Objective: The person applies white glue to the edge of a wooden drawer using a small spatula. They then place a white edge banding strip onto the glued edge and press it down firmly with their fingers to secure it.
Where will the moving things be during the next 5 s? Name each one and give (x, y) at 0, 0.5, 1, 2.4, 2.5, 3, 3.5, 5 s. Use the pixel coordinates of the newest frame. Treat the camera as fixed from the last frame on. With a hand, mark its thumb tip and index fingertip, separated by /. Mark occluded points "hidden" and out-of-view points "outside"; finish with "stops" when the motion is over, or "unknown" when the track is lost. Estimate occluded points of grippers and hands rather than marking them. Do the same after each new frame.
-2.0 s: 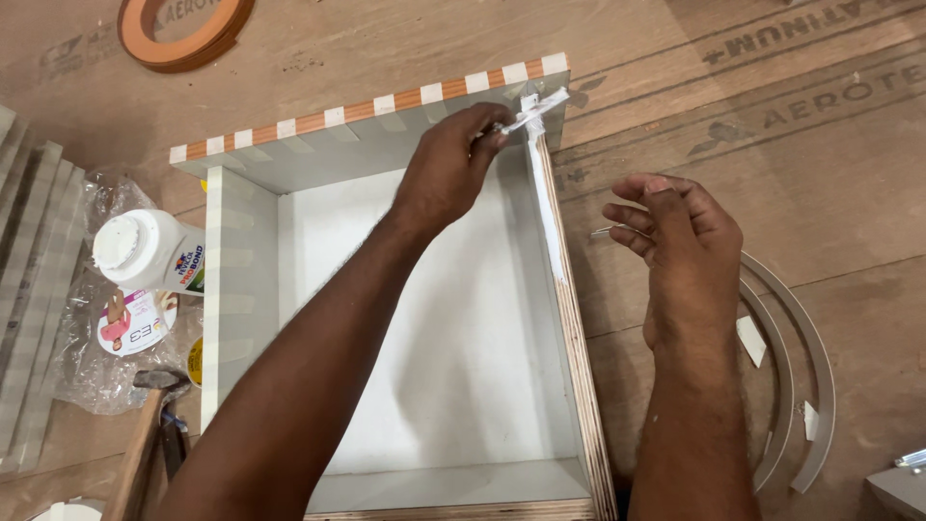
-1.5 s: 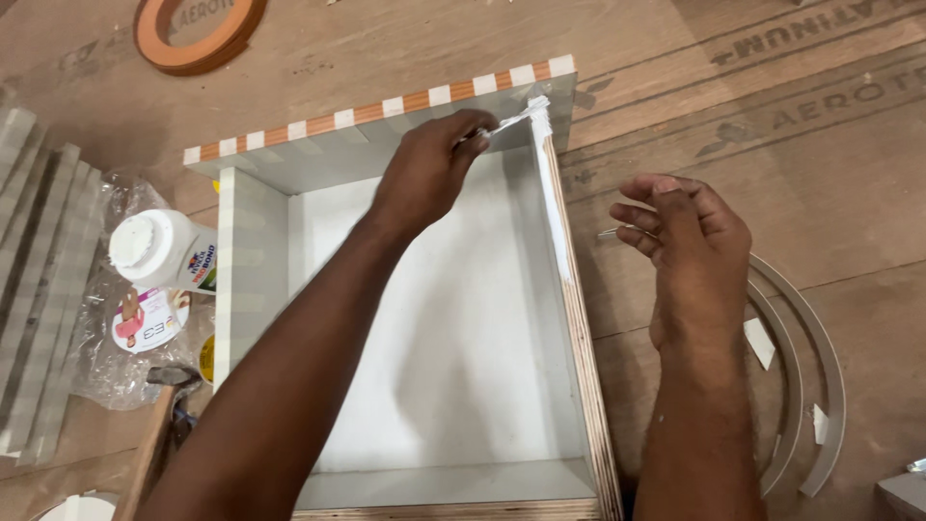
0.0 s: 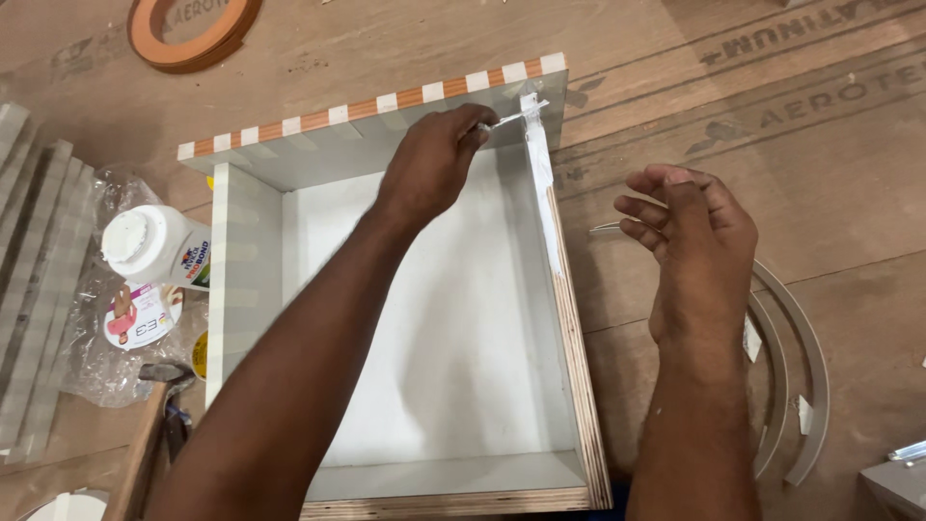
small flat glue spatula: (515, 117) (548, 191) (519, 204) (550, 302) (548, 295) (522, 286) (551, 367) (550, 409)
left hand: (484, 134)/(490, 125) (522, 228)/(526, 206) (484, 237)/(492, 219) (512, 326)/(521, 308) (519, 322)/(526, 299) (489, 312)/(498, 294) (515, 398)/(527, 374) (509, 441)/(523, 415)
right hand: (677, 177)/(649, 174) (689, 174)/(660, 173) (709, 172)/(678, 173) (747, 181)/(710, 181) (746, 183)/(710, 183) (754, 197)/(716, 200) (803, 242)/(760, 237) (833, 289)/(790, 284)

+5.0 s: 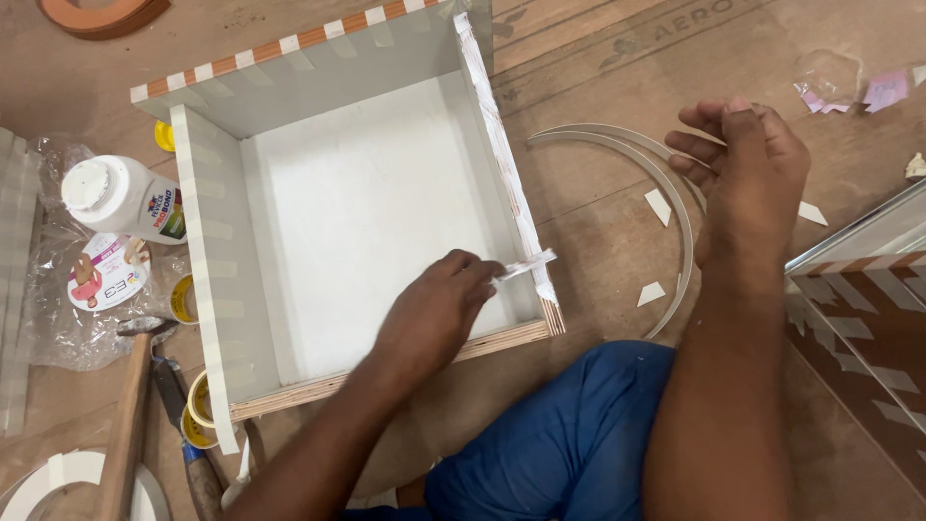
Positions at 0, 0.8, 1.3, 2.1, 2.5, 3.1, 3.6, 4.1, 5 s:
small flat glue spatula: (522, 266) (532, 320) (522, 270) (504, 187) (495, 203) (496, 105) (462, 6) (453, 9) (468, 37)
left hand: (490, 297)/(500, 278) (492, 341)/(508, 323) (484, 288)/(499, 268) (470, 211)/(479, 189) (456, 222)/(467, 202) (455, 115)/(466, 102) (432, 27)/(438, 15) (430, 32)/(437, 16) (445, 61)/(450, 46)
right hand: (737, 104)/(706, 112) (726, 98)/(695, 107) (716, 95)/(687, 105) (710, 76)/(679, 86) (713, 63)/(682, 75) (700, 57)/(668, 70) (686, 55)/(658, 64) (676, 57)/(648, 67) (673, 60)/(645, 69)

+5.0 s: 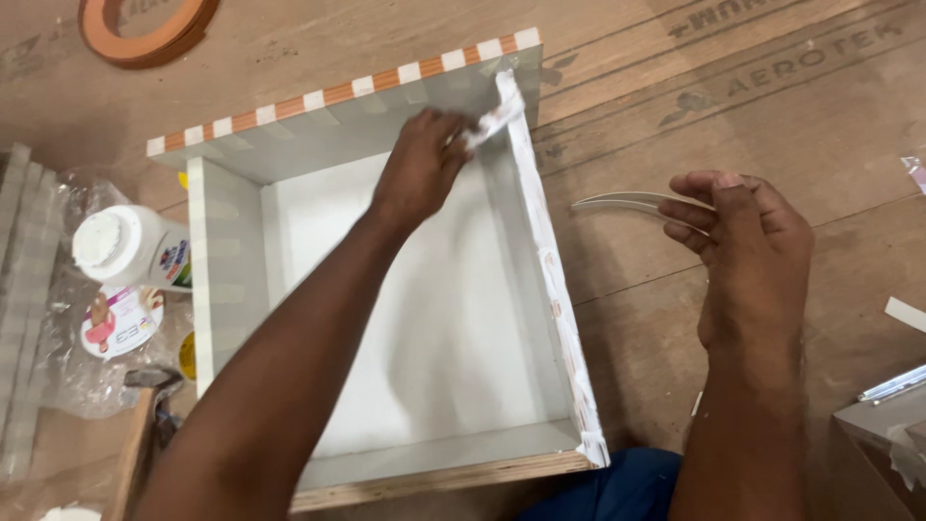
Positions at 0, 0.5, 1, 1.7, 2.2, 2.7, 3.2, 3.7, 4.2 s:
small flat glue spatula: (493, 123) (485, 111) (546, 312) (530, 266) (530, 277) (527, 290) (558, 367) (549, 374) (561, 463)
left hand: (468, 147)/(475, 130) (457, 131)/(467, 119) (498, 327)/(514, 309) (494, 298)/(506, 278) (494, 309)/(508, 287) (486, 314)/(501, 294) (516, 394)/(527, 369) (504, 395)/(521, 371) (501, 471)/(535, 452)
right hand: (724, 179)/(690, 182) (723, 178)/(689, 185) (731, 178)/(696, 184) (743, 181)/(706, 184) (752, 177)/(715, 187) (745, 178)/(709, 186) (738, 180)/(700, 189) (735, 179)/(703, 190) (742, 188)/(701, 194)

